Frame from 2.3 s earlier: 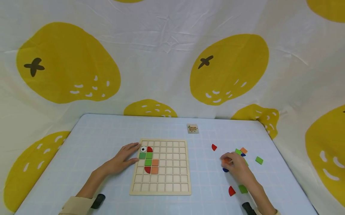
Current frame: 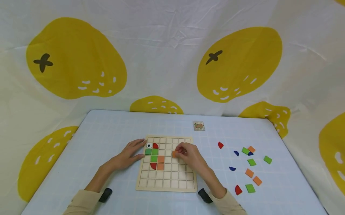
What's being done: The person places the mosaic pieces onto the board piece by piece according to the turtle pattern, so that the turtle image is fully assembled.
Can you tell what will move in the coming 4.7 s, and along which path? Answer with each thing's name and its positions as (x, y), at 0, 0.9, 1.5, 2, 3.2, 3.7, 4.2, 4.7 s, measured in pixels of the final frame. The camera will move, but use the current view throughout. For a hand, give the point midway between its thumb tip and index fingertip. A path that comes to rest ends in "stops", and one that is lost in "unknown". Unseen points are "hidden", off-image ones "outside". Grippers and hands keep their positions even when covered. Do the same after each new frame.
orange square tile: (175, 154) (168, 160) stops
right hand: (175, 155) (168, 161) (176, 158) (190, 156) (229, 166) (238, 179) (243, 190) (241, 186)

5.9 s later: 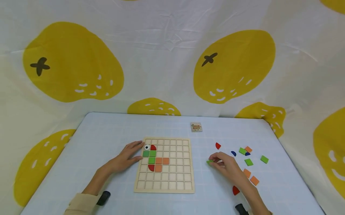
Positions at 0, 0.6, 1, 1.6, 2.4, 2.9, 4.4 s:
green square tile: (210, 162) (190, 161) (178, 163) (167, 168) stops
right hand: (209, 164) (190, 162) (177, 164) (167, 169) (171, 165) (191, 158) (247, 164)

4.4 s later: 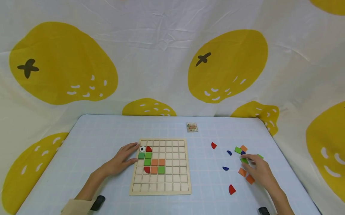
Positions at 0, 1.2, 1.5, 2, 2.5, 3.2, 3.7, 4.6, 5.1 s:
green square tile: (244, 161) (232, 155) (222, 153) (203, 151) (187, 153) (170, 160) stops
right hand: (243, 163) (232, 156) (222, 153) (204, 152) (187, 154) (170, 162) (169, 163) (190, 156) (210, 157)

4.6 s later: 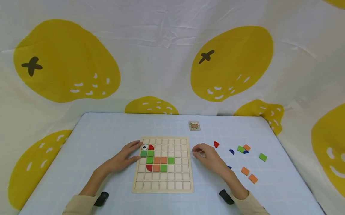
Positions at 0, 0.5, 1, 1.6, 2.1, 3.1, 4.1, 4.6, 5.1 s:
orange square tile: (245, 171) (245, 171) (245, 171) (245, 171) (243, 168) (213, 155) (183, 157) (173, 164) (171, 168)
right hand: (192, 154) (213, 156) (230, 162) (242, 170) (239, 170) (213, 156) (182, 158) (173, 165) (170, 169)

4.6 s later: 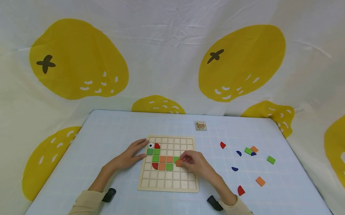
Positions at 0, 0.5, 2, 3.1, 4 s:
orange square tile: (260, 182) (260, 182) (260, 182) (260, 182) (256, 176)
right hand: (179, 164) (176, 169) (210, 163) (248, 177) (252, 176)

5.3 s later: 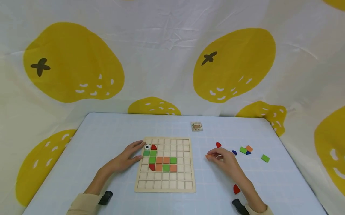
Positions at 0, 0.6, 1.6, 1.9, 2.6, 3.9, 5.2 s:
orange square tile: (209, 156) (189, 157) (180, 161) stops
green square tile: (244, 150) (244, 150) (244, 150) (244, 150) (244, 150) (243, 150) (230, 149)
right hand: (207, 158) (188, 159) (180, 161) (183, 159) (204, 154) (242, 152) (230, 150)

